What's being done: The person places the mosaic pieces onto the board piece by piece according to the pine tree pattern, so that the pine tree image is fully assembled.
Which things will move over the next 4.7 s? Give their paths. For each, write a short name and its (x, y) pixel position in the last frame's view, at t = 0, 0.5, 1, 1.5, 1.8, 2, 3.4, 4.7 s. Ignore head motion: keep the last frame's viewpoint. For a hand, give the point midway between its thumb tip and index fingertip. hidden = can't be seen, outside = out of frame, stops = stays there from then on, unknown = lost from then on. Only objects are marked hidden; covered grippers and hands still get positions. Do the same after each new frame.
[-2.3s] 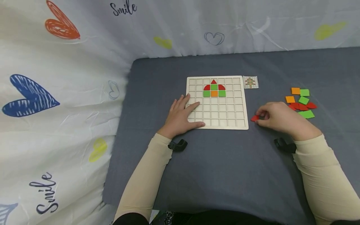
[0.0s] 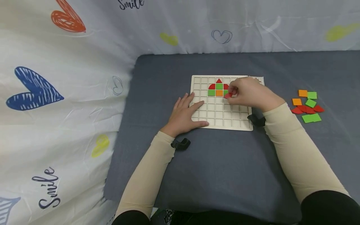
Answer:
red quarter-circle tile: (228, 96) (215, 92) (205, 92) stops
right hand: (229, 97) (215, 93) (205, 92) (205, 93) (204, 93) (203, 94) (227, 101) (271, 113)

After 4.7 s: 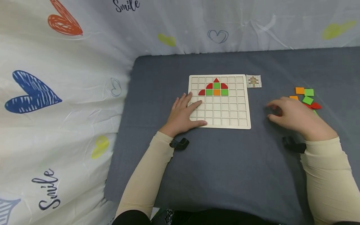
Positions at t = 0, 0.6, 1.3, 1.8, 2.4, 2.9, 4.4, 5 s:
red quarter-circle tile: hidden (278, 117) (270, 114) (259, 109) (253, 103) (252, 96) (232, 92) (232, 93)
right hand: (268, 111) (277, 117) (270, 116) (258, 111) (251, 106) (251, 99) (230, 92) (232, 94)

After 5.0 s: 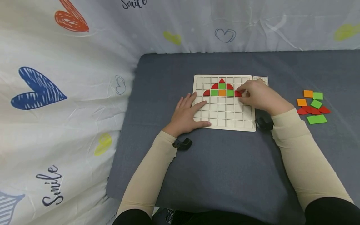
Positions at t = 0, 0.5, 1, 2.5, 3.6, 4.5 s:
green square tile: (312, 120) (312, 120) (312, 120) (312, 120) (311, 120) (286, 116)
right hand: (237, 95) (244, 98) (255, 101) (305, 105) (310, 121) (282, 116)

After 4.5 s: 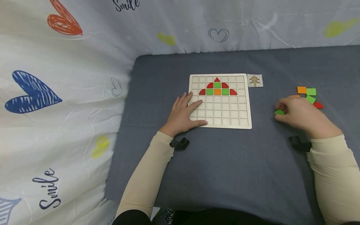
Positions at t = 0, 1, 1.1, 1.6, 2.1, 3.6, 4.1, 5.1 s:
green square tile: (280, 112) (253, 100) (249, 99) (233, 97) (221, 99) (217, 99) stops
right hand: (276, 112) (249, 101) (246, 100) (232, 99) (220, 100) (216, 100) (218, 99) (240, 97)

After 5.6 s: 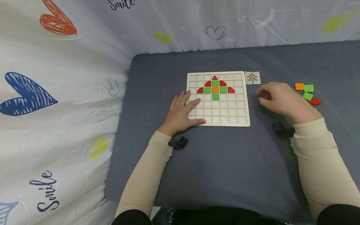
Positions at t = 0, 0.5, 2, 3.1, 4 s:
red quarter-circle tile: hidden hidden (289, 106) (274, 111) (257, 101)
right hand: (258, 97) (280, 100) (288, 108) (274, 112) (256, 103)

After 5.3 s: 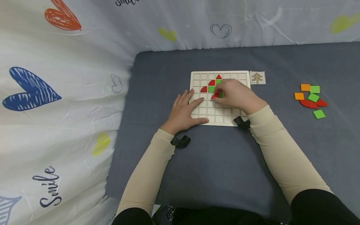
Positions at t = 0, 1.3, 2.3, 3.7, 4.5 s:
right hand: (215, 98) (210, 98) (211, 97) (219, 96) (235, 95)

